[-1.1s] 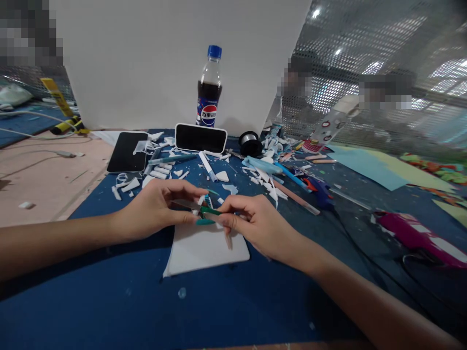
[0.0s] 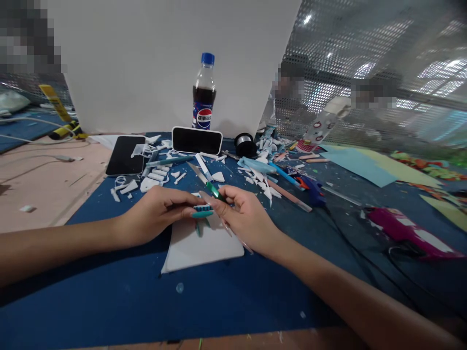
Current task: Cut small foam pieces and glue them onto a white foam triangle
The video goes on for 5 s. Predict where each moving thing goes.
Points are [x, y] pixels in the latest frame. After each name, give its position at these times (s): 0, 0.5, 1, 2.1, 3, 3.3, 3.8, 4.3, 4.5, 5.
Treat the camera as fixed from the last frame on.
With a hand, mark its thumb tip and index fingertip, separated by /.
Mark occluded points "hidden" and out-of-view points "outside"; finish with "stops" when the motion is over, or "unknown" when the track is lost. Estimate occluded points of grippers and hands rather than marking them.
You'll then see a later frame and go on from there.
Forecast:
green-handled craft knife: [212, 189] [217, 186] [213, 192] [223, 187] [209, 206] [209, 210] [207, 209] [208, 205] [212, 200] [210, 208]
teal and white ribbed foam piece: [203, 207] [203, 206] [202, 211] [197, 200] [196, 198] [196, 199] [196, 201] [197, 201] [198, 205] [197, 200]
left hand: [198, 208]/[204, 211] [196, 212]/[200, 191] [199, 221]/[198, 190] [190, 204]/[203, 187] [193, 211]/[197, 189] [195, 208]/[196, 191] [194, 212]/[196, 193] [195, 212]/[198, 194] [194, 210]/[197, 191] [192, 209]/[196, 193]
right hand: [206, 197]/[226, 210] [208, 199]/[218, 209] [203, 203]/[212, 204] [228, 192]/[222, 207] [223, 209]/[206, 204] [222, 212]/[204, 203] [215, 213]/[201, 205] [218, 208]/[207, 201] [222, 203]/[208, 197] [221, 209]/[203, 204]

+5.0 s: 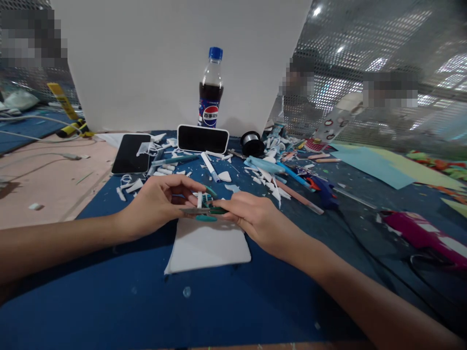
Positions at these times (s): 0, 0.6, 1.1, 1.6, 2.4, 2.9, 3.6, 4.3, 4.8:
green-handled craft knife: [217, 210] [213, 208] [247, 201] [235, 213] [228, 218] [234, 213] stops
teal and white ribbed foam piece: [204, 201] [205, 204] [208, 208] stops
left hand: [199, 210]/[203, 194] [202, 216]/[205, 198] [205, 216]/[207, 194] [208, 215]/[211, 211] [208, 215]/[215, 208] [207, 212]/[211, 204] [206, 213]/[208, 194] [205, 215]/[208, 197] [209, 217]/[209, 201]
right hand: [229, 211]/[210, 205] [226, 211]/[211, 204] [221, 207]/[218, 219] [213, 220]/[209, 229] [205, 226]/[207, 230] [209, 218]/[204, 224] [212, 222]/[216, 244] [215, 218]/[216, 236] [212, 220]/[215, 234]

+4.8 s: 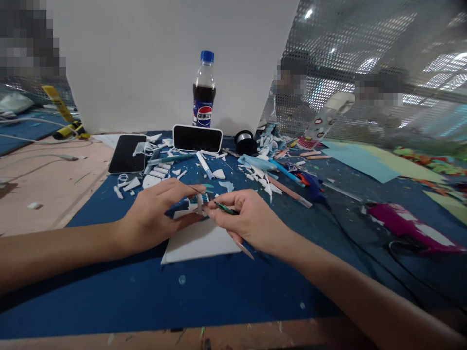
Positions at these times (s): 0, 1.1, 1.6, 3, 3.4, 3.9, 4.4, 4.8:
green-handled craft knife: [225, 208] [227, 203] [227, 205] [254, 179] [250, 186] [238, 222] [238, 210] [231, 192]
teal and white ribbed foam piece: [201, 202] [201, 203] [201, 203] [202, 195] [201, 190] [198, 195] [200, 197] [198, 200]
left hand: [203, 210]/[203, 195] [200, 211]/[202, 193] [200, 210]/[203, 195] [193, 199]/[202, 185] [192, 195]/[205, 175] [196, 202]/[205, 186] [196, 208]/[204, 171] [202, 216]/[212, 167]
right hand: [205, 212]/[208, 226] [211, 213]/[209, 217] [206, 207]/[205, 220] [239, 174]/[254, 189] [234, 180]/[237, 197] [223, 216]/[201, 203] [220, 207]/[202, 194] [206, 195]/[214, 205]

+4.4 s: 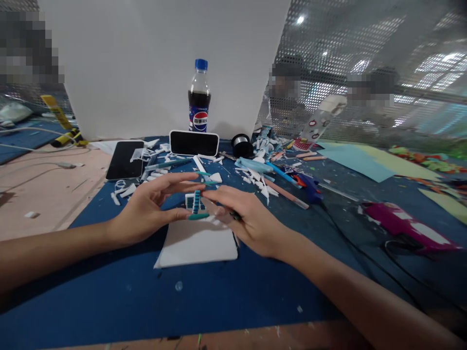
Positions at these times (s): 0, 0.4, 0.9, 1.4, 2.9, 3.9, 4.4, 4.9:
green-handled craft knife: [233, 214] [226, 196] [237, 194] [239, 193] [232, 196] [237, 193] [253, 173] [220, 199]
left hand: [192, 213]/[199, 176] [198, 221]/[206, 172] [195, 267]/[209, 191] [190, 264]/[208, 193] [189, 267]/[202, 192] [190, 266]/[206, 194] [190, 270]/[199, 186] [182, 270]/[195, 190]
right hand: [216, 211]/[198, 199] [201, 199]/[209, 209] [224, 196]/[230, 203] [224, 194]/[230, 198] [219, 207]/[222, 195] [223, 204]/[227, 198] [239, 173]/[250, 169] [224, 200]/[208, 193]

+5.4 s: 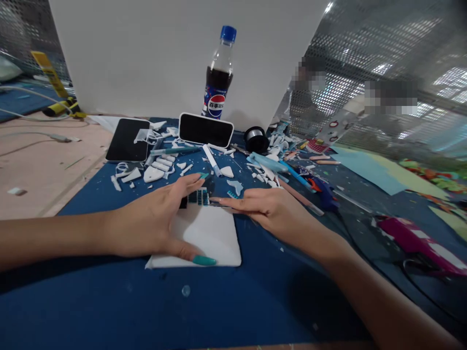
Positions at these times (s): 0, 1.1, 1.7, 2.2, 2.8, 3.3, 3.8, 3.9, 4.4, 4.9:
green-handled craft knife: [221, 203] [220, 204] [219, 204] [218, 204] [232, 193] [223, 198] stops
teal and white ribbed foam piece: [201, 197] [201, 197] [201, 197] [201, 197] [204, 201] [206, 208] stops
white foam sheet: [199, 237] [199, 237] [199, 237] [199, 237] [196, 241] [194, 251] stops
left hand: [196, 254]/[204, 174] [199, 259]/[206, 176] [201, 259]/[208, 178] [199, 253]/[204, 179] [195, 263]/[208, 181] [190, 279]/[210, 171] [194, 283]/[210, 169] stops
right hand: [241, 206]/[216, 201] [250, 205]/[215, 200] [248, 204]/[211, 200] [250, 204]/[211, 201] [258, 194]/[226, 192] [251, 199]/[221, 196] [250, 201]/[220, 195] stops

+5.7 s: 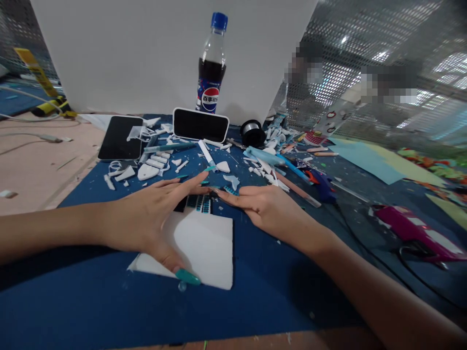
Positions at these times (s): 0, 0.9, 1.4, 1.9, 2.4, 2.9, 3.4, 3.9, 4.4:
green-handled craft knife: [220, 194] [221, 196] [221, 197] [222, 198] [222, 198] [221, 197] [232, 179] [236, 194] [240, 193]
left hand: [191, 276]/[209, 166] [180, 269]/[212, 176] [179, 270]/[214, 177] [181, 270]/[214, 179] [180, 266]/[213, 178] [189, 273]/[214, 177] [187, 256]/[204, 165] [183, 256]/[202, 168] [191, 178]/[194, 170]
right hand: [245, 200]/[215, 192] [245, 200]/[213, 194] [244, 200]/[213, 192] [245, 201]/[216, 194] [245, 199]/[214, 195] [245, 201]/[215, 194] [242, 187]/[223, 170] [224, 209]/[218, 183] [221, 203]/[221, 170]

